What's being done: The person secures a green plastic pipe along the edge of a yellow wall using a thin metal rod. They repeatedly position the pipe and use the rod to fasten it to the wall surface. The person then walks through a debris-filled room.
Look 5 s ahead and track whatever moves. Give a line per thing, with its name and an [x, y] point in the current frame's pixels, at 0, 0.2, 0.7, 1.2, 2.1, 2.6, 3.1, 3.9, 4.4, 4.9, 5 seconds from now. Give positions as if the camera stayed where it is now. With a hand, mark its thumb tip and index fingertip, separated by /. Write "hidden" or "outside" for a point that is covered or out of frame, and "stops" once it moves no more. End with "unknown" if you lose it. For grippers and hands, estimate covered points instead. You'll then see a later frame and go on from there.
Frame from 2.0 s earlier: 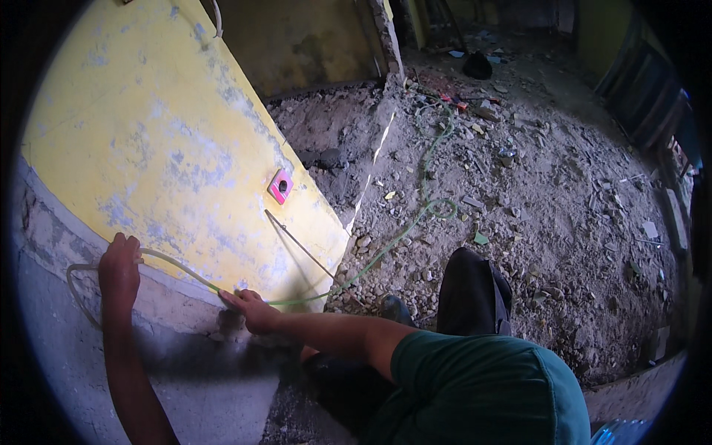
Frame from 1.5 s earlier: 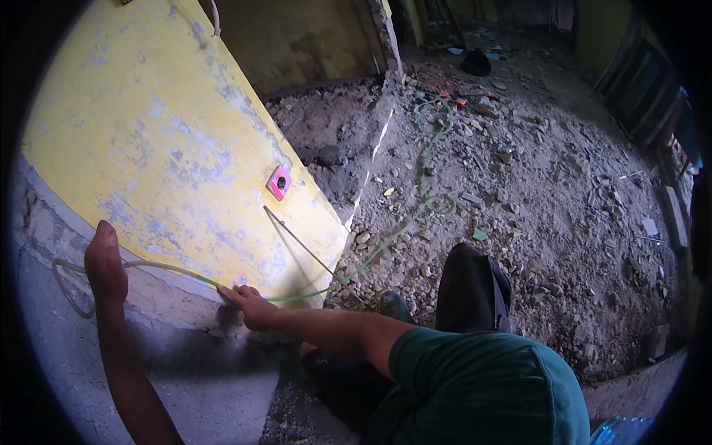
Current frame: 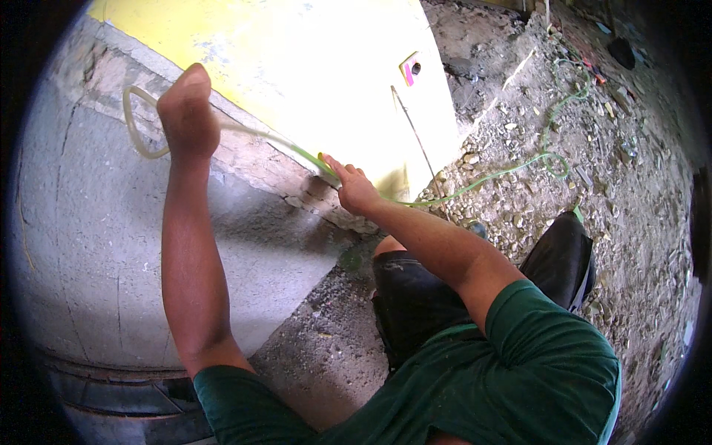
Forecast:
translucent green plastic hose: [311, 159] [336, 195] [385, 231] [382, 233] [404, 224] [425, 229] [428, 234] [425, 212] [381, 195] [341, 165] [369, 162]
left hand: [195, 77]/[197, 99] [181, 89]/[182, 113] [231, 93]/[233, 113] [311, 99]/[305, 117] [296, 110]/[290, 128] [196, 104]/[213, 135] [200, 126]/[214, 147] [291, 188]/[282, 185] [115, 193]/[106, 186] unknown
right hand: [345, 192]/[326, 157] [360, 197]/[350, 181] [459, 198]/[453, 181] [471, 213]/[465, 196] [467, 222]/[461, 206] [416, 208]/[416, 176] [328, 231]/[331, 227] [318, 210]/[326, 207] [400, 198]/[403, 194] [359, 207]/[364, 204] [384, 201]/[388, 194]

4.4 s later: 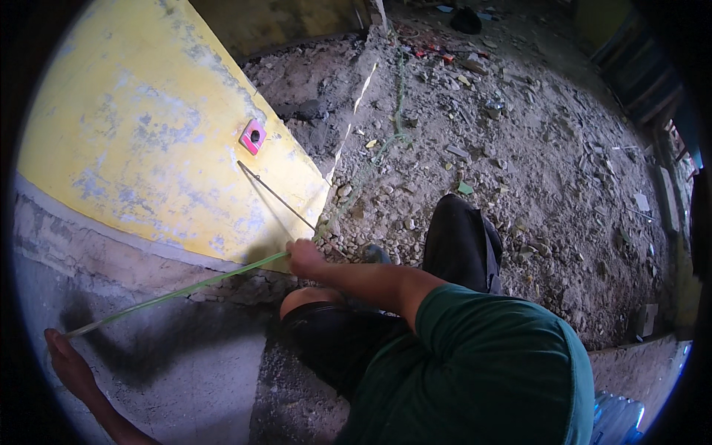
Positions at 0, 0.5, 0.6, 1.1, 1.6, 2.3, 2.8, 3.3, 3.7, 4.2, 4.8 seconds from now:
translucent green plastic hose: [261, 263] [221, 250] [238, 240] [253, 247] [250, 232] [267, 241] [267, 251] [267, 262] [274, 265] [254, 254] [209, 236]
thin rusty metal rod: [286, 204] [286, 204] [286, 204] [286, 204] [281, 200] [323, 190] [313, 144] [214, 342] [216, 365] [211, 374] [210, 364]
right hand: [285, 257]/[287, 252] [250, 281]/[255, 275] [270, 266]/[273, 259] [309, 269]/[308, 255] [302, 228]/[303, 212] [324, 176]/[327, 178] [331, 80]/[331, 84] [236, 309]/[245, 319] [220, 370]/[224, 367] [223, 378]/[213, 370] [232, 265]/[230, 235]

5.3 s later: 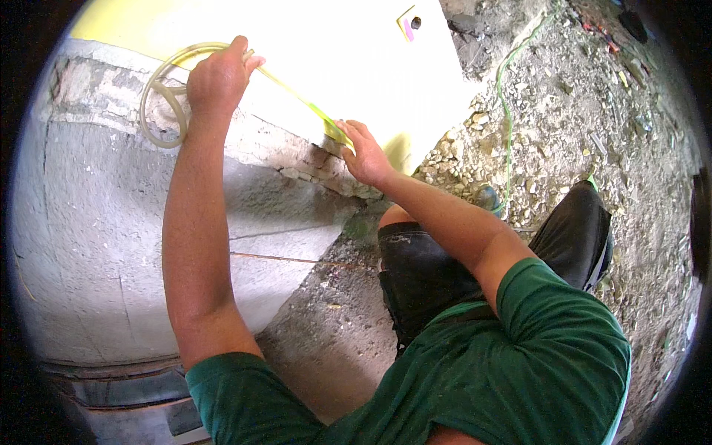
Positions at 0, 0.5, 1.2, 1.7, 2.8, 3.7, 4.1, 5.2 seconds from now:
translucent green plastic hose: [332, 122] [316, 111] [311, 113] stops
left hand: [260, 61]/[239, 50] [245, 55]/[219, 47] [212, 46]/[188, 42] [207, 47]/[181, 44] [199, 51]/[173, 50] [203, 59]/[178, 55] [206, 60]/[180, 56] [210, 61]/[183, 58]
right hand: [346, 150]/[339, 121] [341, 149]/[325, 118] [339, 148]/[322, 120] [337, 154]/[322, 117] [318, 129]/[318, 119] [320, 123]/[321, 119] stops

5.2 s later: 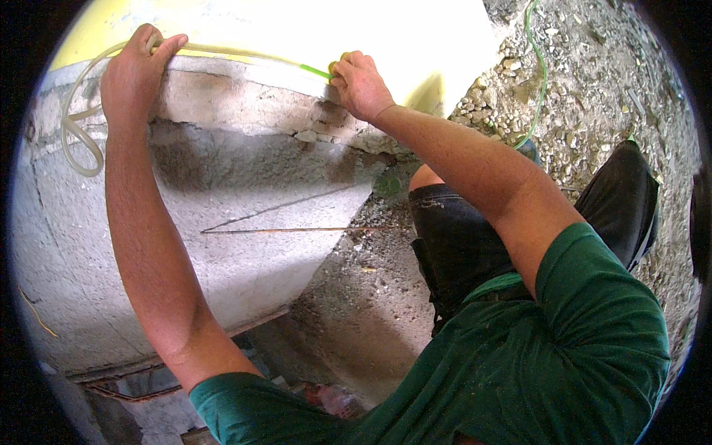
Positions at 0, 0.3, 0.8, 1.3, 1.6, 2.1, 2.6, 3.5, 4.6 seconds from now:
left hand: [186, 37]/[156, 43] [182, 41]/[154, 48] [177, 43]/[152, 51] [173, 44]/[151, 49] [176, 40]/[150, 50] [174, 40]/[151, 50] stops

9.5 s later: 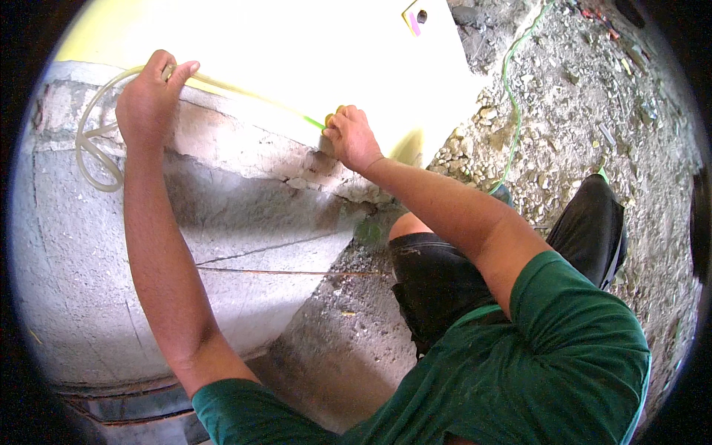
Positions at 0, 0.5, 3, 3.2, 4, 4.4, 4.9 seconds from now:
translucent green plastic hose: [316, 123] [322, 128] [531, 101] [499, 197] [380, 177] [323, 121] [327, 120]
right hand: [328, 132]/[330, 128] [337, 136]/[336, 126] [514, 142]/[516, 133] [519, 151]/[515, 140] [368, 145]/[377, 131] [338, 127]/[343, 125] [340, 130]/[344, 126]

